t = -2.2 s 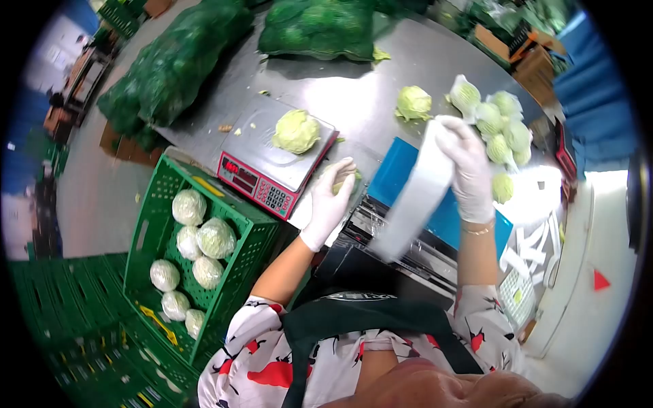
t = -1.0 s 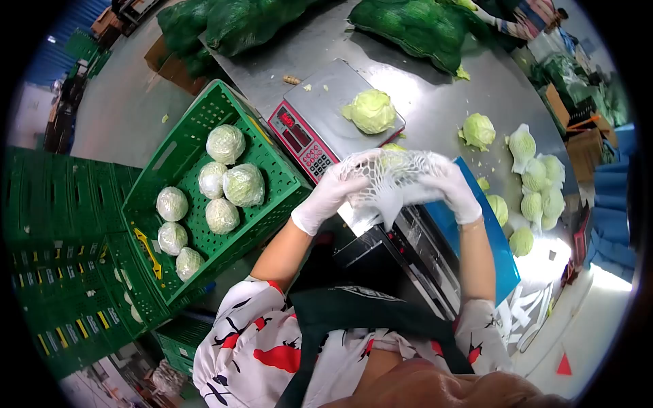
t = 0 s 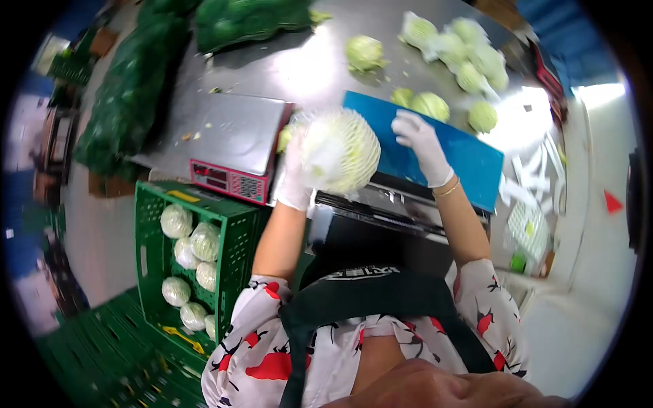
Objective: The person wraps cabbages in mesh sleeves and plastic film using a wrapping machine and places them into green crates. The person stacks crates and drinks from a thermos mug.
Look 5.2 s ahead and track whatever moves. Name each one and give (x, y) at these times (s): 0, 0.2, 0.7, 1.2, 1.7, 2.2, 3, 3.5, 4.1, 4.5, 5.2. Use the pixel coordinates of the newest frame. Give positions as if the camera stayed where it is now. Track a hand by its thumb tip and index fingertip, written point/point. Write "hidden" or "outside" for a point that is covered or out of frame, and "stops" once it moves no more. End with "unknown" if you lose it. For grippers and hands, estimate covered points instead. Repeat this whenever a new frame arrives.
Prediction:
white foam mesh sleeve: (337, 151) (419, 152) (436, 164) (436, 164) (437, 153) (404, 280) (398, 256) (378, 279) (315, 299) (186, 319) hidden
pale green cabbage: (339, 152) (419, 156) (437, 168) (437, 168) (438, 156) (404, 281) (400, 258) (379, 280) (308, 308) (183, 326) (201, 328)
clear plastic wrapping film: hidden hidden (415, 211) (420, 243) (430, 188) (407, 252) (401, 258) (379, 280) (311, 305) (185, 322) hidden
green crate of wrapped cabbages: (194, 267) (194, 267) (194, 267) (194, 267) (194, 267) (194, 267) (194, 267) (194, 267) (194, 267) (194, 267) (175, 290)
left hand: (313, 125)/(339, 117) (417, 122)/(427, 119) (352, 177)/(339, 150) (354, 236)/(361, 238) (430, 184)/(428, 127) (407, 268)/(401, 267) (360, 255)/(368, 240) (357, 286)/(353, 283) (293, 279)/(315, 279) (165, 331)/(169, 314) (167, 345)/(161, 351)
right hand: (395, 124)/(391, 117) (426, 152)/(442, 126) (478, 211)/(501, 209) (467, 269)/(462, 263) (444, 182)/(456, 136) (427, 276)/(414, 265) (435, 274)/(427, 279) (377, 277)/(370, 270) (367, 260)/(360, 251) (298, 251)/(293, 249) (177, 201)/(176, 190)

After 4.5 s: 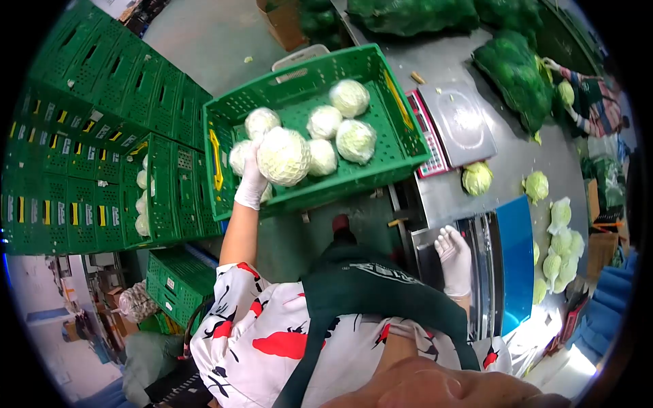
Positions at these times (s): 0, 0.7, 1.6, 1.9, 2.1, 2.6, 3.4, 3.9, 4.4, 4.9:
pale green cabbage: (284, 156) (272, 177) (252, 197) (199, 232) (165, 258) (135, 247) (133, 213) (135, 216) (133, 223) (131, 224)
green crate of wrapped cabbages: (311, 133) (300, 129) (263, 152) (202, 187) (161, 219) (122, 220) (123, 204) (128, 207) (127, 211) (124, 213)
left hand: (257, 136)/(280, 133) (209, 145)/(192, 140) (177, 185)/(184, 191) (140, 237)/(146, 237) (116, 273)/(122, 270) (104, 292)/(110, 282) (123, 248)/(122, 257) (122, 248)/(119, 254) (119, 251)/(114, 252) (125, 249)/(129, 252)
right hand: (455, 233)/(447, 227) (428, 106)/(432, 102) (338, 53)/(344, 63) (245, 80)/(250, 91) (182, 123)/(186, 130) (110, 144)/(117, 150) (109, 166)/(112, 163) (122, 177)/(126, 171) (115, 180)/(124, 178) (113, 176)/(120, 177)

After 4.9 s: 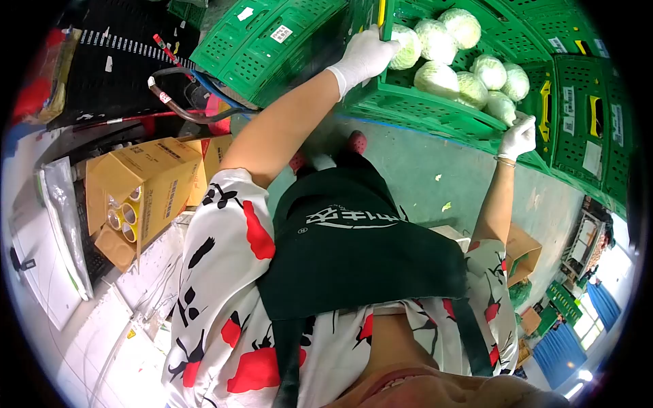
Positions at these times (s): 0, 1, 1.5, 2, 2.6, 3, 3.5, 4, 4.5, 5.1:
green crate of wrapped cabbages: (459, 63) (449, 64) (446, 68) (456, 55) (460, 48) stops
left hand: (394, 46)/(379, 33) (370, 49)/(365, 36) (379, 52)/(358, 37) (412, 46)/(385, 23) outside outside outside (120, 404)/outside unknown
right hand: (530, 116)/(517, 111) (534, 147)/(526, 151) (538, 149)/(531, 158) (532, 123)/(524, 127) (534, 126)/(523, 129) (536, 127)/(523, 129) (529, 116)/(519, 119) (557, 67)/(560, 72) unknown

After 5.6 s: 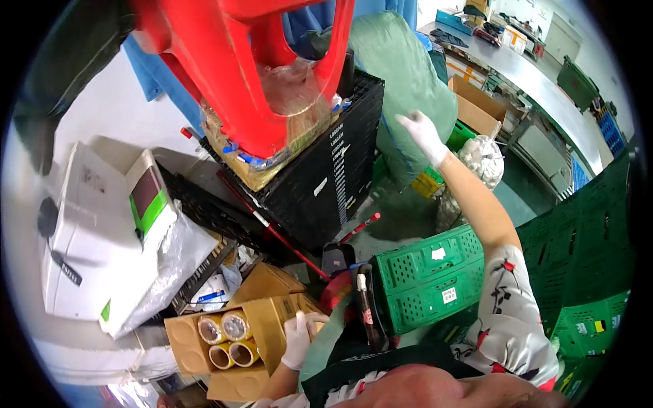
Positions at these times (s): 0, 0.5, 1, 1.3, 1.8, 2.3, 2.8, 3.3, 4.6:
black thermos mug: (345, 71) (355, 69) (366, 66) (427, 125) (528, 380) outside (550, 406) hidden hidden
left hand: (312, 314)/(317, 322) (296, 309)/(276, 285) (315, 308)/(301, 282) (345, 318)/(340, 293) (403, 358)/(411, 340) (424, 361)/(438, 339) (433, 356)/(446, 336) (436, 354)/(449, 334) (429, 365)/(447, 345)
right hand: (397, 116)/(410, 113) (333, 64)/(360, 52) (356, 60)/(373, 51) (419, 133)/(428, 101) (501, 396)/(540, 337) outside/(554, 390) outside/(563, 387) unknown

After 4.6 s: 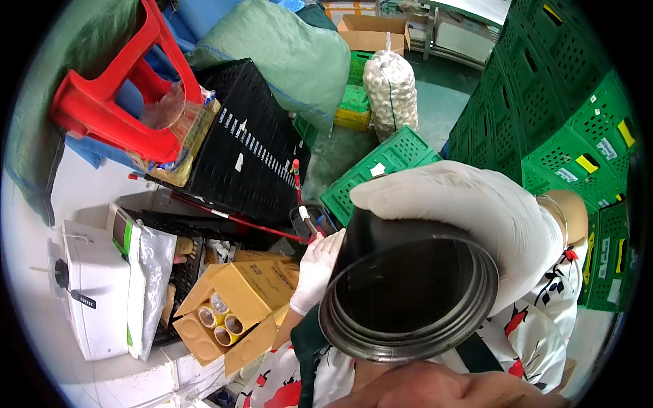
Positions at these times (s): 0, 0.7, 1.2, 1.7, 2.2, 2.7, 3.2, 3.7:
black thermos mug: (403, 267) (386, 282) (375, 289) (371, 289) (375, 284) (370, 282) (363, 295) (358, 295)
left hand: (340, 258)/(341, 230) (336, 264)/(335, 239) (333, 265)/(332, 239) (333, 266)/(329, 240) (331, 263)/(329, 243) (329, 262)/(328, 245) (326, 262)/(325, 244) (325, 271)/(323, 249)
right hand: (422, 320)/(380, 194) (396, 332)/(356, 239) (391, 325)/(353, 276) (383, 322)/(342, 280) (381, 335)/(322, 236) (376, 335)/(314, 242) (372, 336)/(323, 288) (362, 332)/(317, 293)

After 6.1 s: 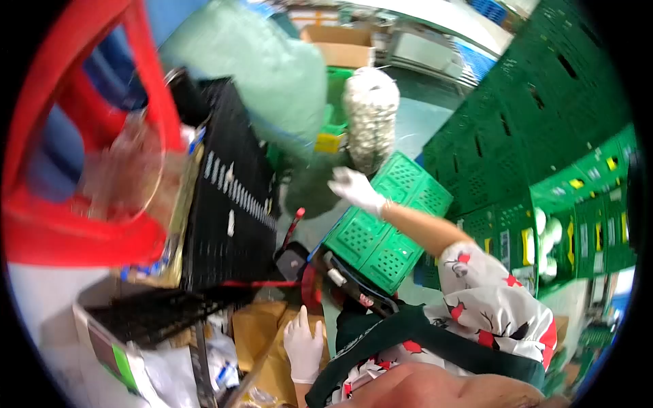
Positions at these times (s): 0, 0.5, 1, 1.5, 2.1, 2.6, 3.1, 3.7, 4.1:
left hand: (319, 324)/(304, 309) (403, 309)/(402, 287) (486, 361)/(490, 346) (502, 381)/(508, 373) (505, 379)/(512, 375) outside outside outside outside
right hand: (333, 188)/(336, 177) (448, 297)/(446, 290) unknown

